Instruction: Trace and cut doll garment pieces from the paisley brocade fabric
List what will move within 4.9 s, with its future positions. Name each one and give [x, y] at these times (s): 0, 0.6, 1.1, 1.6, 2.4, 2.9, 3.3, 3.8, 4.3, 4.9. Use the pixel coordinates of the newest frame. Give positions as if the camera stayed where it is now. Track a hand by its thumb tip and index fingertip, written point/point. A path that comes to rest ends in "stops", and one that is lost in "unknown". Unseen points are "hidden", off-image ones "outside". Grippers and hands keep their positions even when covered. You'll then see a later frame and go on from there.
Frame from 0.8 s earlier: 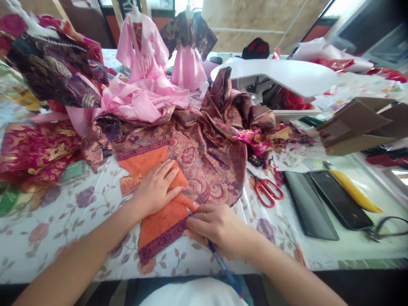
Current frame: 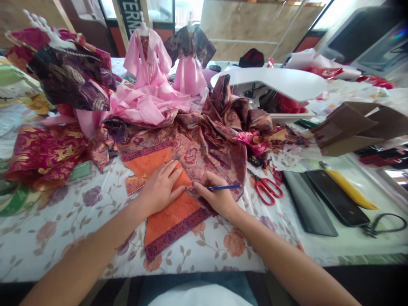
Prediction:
blue pen: [220, 188] [219, 189] [218, 192] [223, 192] [220, 191] [225, 189] [219, 190] [218, 191] [222, 191] [213, 240]
right hand: [193, 182]/[202, 188] [194, 183]/[202, 191] [193, 184]/[201, 193] [195, 183]/[203, 192] [198, 182]/[206, 191] [198, 181]/[207, 190] [198, 182]/[206, 190] [197, 183]/[205, 192] [198, 182]/[207, 191] [185, 218]/[194, 225]

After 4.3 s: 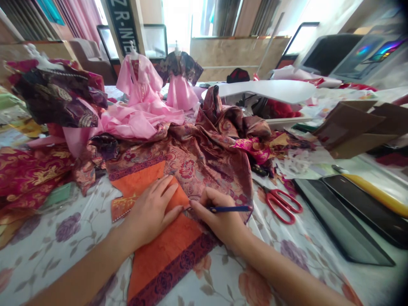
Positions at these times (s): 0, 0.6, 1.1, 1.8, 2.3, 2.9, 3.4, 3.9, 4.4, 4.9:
blue pen: [226, 209] [221, 286] [220, 296] [215, 291] [235, 277] [224, 197] [221, 201] [218, 202] [224, 203] [224, 203]
left hand: [180, 205]/[179, 186] [180, 204]/[177, 184] [175, 198]/[175, 180] [182, 218]/[190, 200] [182, 218]/[184, 197] [190, 230]/[185, 198] [191, 231]/[186, 196] stops
right hand: [195, 199]/[207, 210] [180, 252]/[194, 262] [183, 252]/[193, 260] [190, 253]/[198, 266] [198, 246]/[192, 245] [192, 201]/[203, 208] [190, 204]/[199, 211] [189, 206]/[198, 212] [192, 206]/[202, 215] [192, 206]/[203, 214]

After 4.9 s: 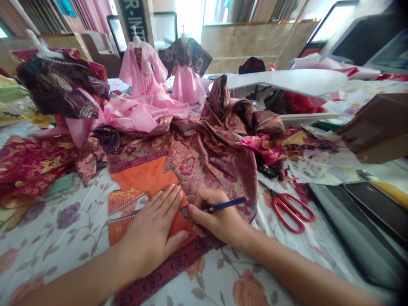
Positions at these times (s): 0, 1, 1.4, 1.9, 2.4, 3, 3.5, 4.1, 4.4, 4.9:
blue pen: [223, 205] [223, 207] [223, 205] [232, 209] [228, 209] [231, 211] [233, 214] [232, 212] [232, 212] [256, 233]
right hand: [188, 205]/[199, 215] [189, 206]/[199, 216] [191, 207]/[200, 217] [197, 211]/[209, 219] [196, 211]/[207, 219] [199, 212]/[211, 220] [197, 212]/[210, 223] [198, 212]/[209, 222] [200, 213]/[211, 222] [206, 219]/[211, 226]

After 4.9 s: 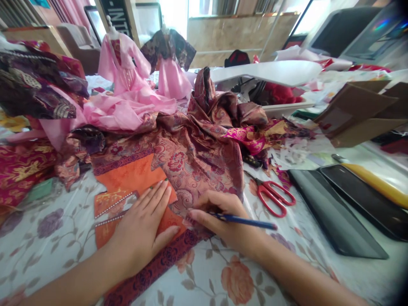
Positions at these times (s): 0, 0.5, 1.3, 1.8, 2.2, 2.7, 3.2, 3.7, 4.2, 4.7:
blue pen: [239, 220] [235, 235] [233, 234] [237, 216] [231, 217] [236, 222] [242, 223] [246, 223] [260, 232] [246, 232]
left hand: [176, 228]/[172, 190] [177, 227]/[173, 189] [190, 256]/[197, 239] [192, 266]/[197, 240] [191, 265]/[198, 240] [191, 266]/[198, 239] [190, 267]/[198, 239] stops
right hand: [193, 212]/[198, 218] [189, 221]/[194, 232] [190, 220]/[191, 230] [195, 209]/[200, 221] [192, 212]/[202, 223] [196, 213]/[208, 225] [200, 214]/[213, 227] [202, 216]/[212, 229] [207, 220]/[220, 235] [206, 221]/[217, 235]

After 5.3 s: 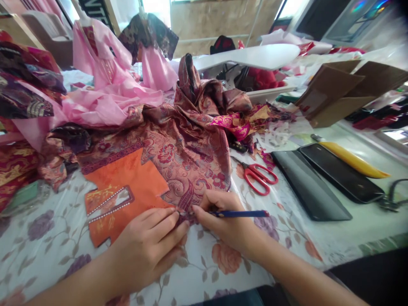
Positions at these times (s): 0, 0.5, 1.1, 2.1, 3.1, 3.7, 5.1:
blue pen: [237, 213] [243, 212] [242, 214] [242, 211] [243, 210] [245, 211] [249, 221]
orange doll garment with purple trim: [134, 201] [134, 201] [134, 201] [134, 201] [134, 201] [134, 201] [28, 180]
left hand: [182, 247]/[191, 225] [183, 248]/[192, 225] [183, 248]/[191, 225] [183, 248]/[191, 226] [182, 249]/[191, 226] [175, 236]/[180, 225] outside
right hand: [199, 207]/[210, 219] [201, 207]/[214, 220] [201, 209]/[215, 222] [200, 208]/[215, 221] [201, 204]/[215, 216] [197, 196]/[202, 208] [196, 199]/[203, 208]

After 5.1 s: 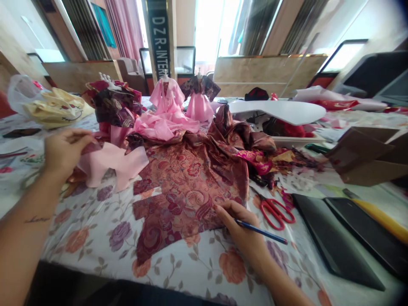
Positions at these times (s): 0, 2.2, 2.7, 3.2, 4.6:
blue pen: [256, 229] [119, 182] stops
orange doll garment with purple trim: [112, 162] [107, 176] stops
paisley brocade fabric: [194, 167] [194, 167] [197, 170] [199, 170] [204, 167]
red-handled scissors: [272, 208] [272, 208] [272, 214] [276, 208] [227, 193]
left hand: [102, 140]/[99, 135] [139, 203]/[135, 188] [148, 202]/[155, 197] [159, 210]/[162, 190] [186, 217]/[191, 205]
right hand: [217, 206]/[220, 216] [213, 182]/[220, 187] [267, 208]/[278, 215] [267, 202]/[264, 198] [220, 193]/[219, 193]

